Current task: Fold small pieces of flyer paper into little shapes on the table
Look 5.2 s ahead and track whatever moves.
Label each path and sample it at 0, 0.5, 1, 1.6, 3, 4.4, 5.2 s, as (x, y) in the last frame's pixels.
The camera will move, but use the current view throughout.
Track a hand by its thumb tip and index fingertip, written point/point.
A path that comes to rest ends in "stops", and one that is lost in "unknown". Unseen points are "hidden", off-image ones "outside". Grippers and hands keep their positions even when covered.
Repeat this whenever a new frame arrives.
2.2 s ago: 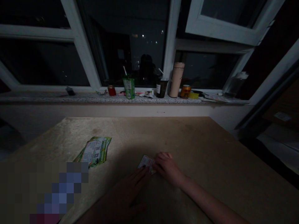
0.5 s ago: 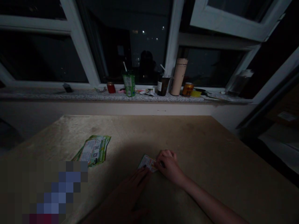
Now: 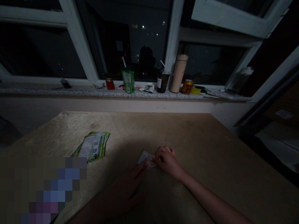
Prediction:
left hand: (142, 192)/(149, 168) (144, 200)/(151, 169) stops
right hand: (153, 159)/(156, 162) (153, 158)/(156, 161) (154, 158)/(156, 161) (154, 158)/(156, 161) (156, 186)/(149, 169) (151, 186)/(148, 169) (159, 181)/(151, 169)

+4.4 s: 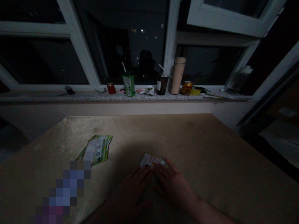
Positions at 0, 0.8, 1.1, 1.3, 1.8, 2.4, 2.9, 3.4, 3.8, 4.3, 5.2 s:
left hand: (149, 201)/(154, 172) (149, 204)/(153, 173) (147, 203)/(153, 172) (148, 204)/(153, 173) (148, 201)/(153, 172) (146, 197)/(152, 172) (149, 198)/(155, 172) (148, 198)/(154, 172) (150, 181)/(155, 174) (150, 186)/(156, 176) (144, 181)/(153, 178)
right hand: (154, 188)/(150, 171) (161, 183)/(153, 171) (161, 182)/(156, 167) (161, 181)/(155, 167) (163, 179)/(158, 167) (161, 182)/(155, 167) (160, 182)/(151, 171) (156, 181)/(151, 170) (158, 180)/(149, 172) (163, 174)/(153, 173) (159, 177)/(158, 176)

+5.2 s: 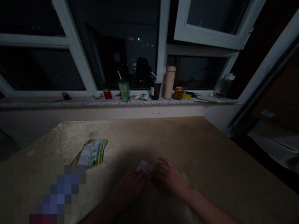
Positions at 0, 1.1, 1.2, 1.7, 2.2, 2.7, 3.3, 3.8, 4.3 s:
left hand: (139, 182)/(147, 179) (135, 173)/(143, 170) (135, 172)/(143, 169) (136, 169)/(139, 156) (144, 173)/(146, 166) (143, 170)/(145, 163) (145, 181)/(150, 170) (146, 180)/(150, 171) (146, 172)/(149, 173)
right hand: (153, 178)/(152, 177) (155, 176)/(150, 176) (154, 177)/(150, 176) (155, 173)/(150, 173) (154, 169)/(153, 171) (154, 165)/(155, 170) (156, 165)/(156, 168) (157, 168)/(156, 166) (153, 172)/(153, 172)

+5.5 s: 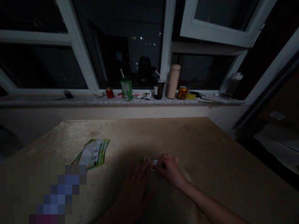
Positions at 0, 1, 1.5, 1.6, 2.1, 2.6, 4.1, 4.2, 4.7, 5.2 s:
left hand: (151, 189)/(154, 166) (158, 199)/(156, 169) (157, 199)/(156, 169) (158, 199)/(156, 169) (157, 200)/(155, 169) (157, 206)/(155, 169) (160, 209)/(157, 175) (159, 209)/(156, 174) (157, 204)/(156, 171) (156, 204)/(155, 171)
right hand: (154, 165)/(158, 169) (156, 163)/(157, 166) (155, 163)/(156, 165) (156, 164)/(157, 166) (156, 163)/(157, 165) (162, 180)/(154, 169) (162, 175)/(155, 172) (163, 175)/(155, 172) (163, 176)/(155, 172) (160, 179)/(153, 170)

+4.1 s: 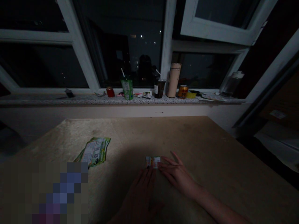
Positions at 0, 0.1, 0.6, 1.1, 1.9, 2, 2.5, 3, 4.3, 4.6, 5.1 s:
left hand: (161, 205)/(157, 172) (159, 205)/(157, 171) (157, 199)/(157, 168) (156, 200)/(156, 168) (155, 199)/(156, 168) (155, 198)/(157, 169) (155, 196)/(156, 169) (157, 194)/(157, 164) (156, 182)/(158, 164) (154, 173)/(155, 162) (152, 170)/(153, 164)
right hand: (163, 172)/(156, 169) (163, 172)/(156, 169) (163, 173)/(155, 170) (161, 176)/(154, 167) (159, 177)/(153, 167) (160, 176)/(154, 168) (162, 175)/(156, 169) (161, 173)/(155, 171) (161, 172)/(157, 162) (161, 173)/(155, 169) (157, 174)/(153, 173)

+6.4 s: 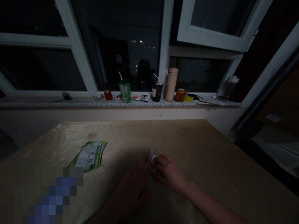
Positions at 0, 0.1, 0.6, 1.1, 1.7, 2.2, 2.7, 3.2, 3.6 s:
small folded piece of flyer paper: (151, 157) (151, 157) (149, 157) (148, 160) (149, 163) stops
left hand: (147, 188)/(153, 167) (149, 191)/(154, 167) (147, 182)/(151, 163) (146, 186)/(149, 165) (148, 201)/(156, 171) (149, 201)/(155, 170) (146, 196)/(152, 168) (147, 199)/(154, 171) (148, 201)/(154, 171)
right hand: (153, 174)/(151, 168) (153, 172)/(151, 169) (153, 176)/(149, 170) (151, 173)/(151, 171) (153, 163)/(155, 165) (157, 162)/(158, 164) stops

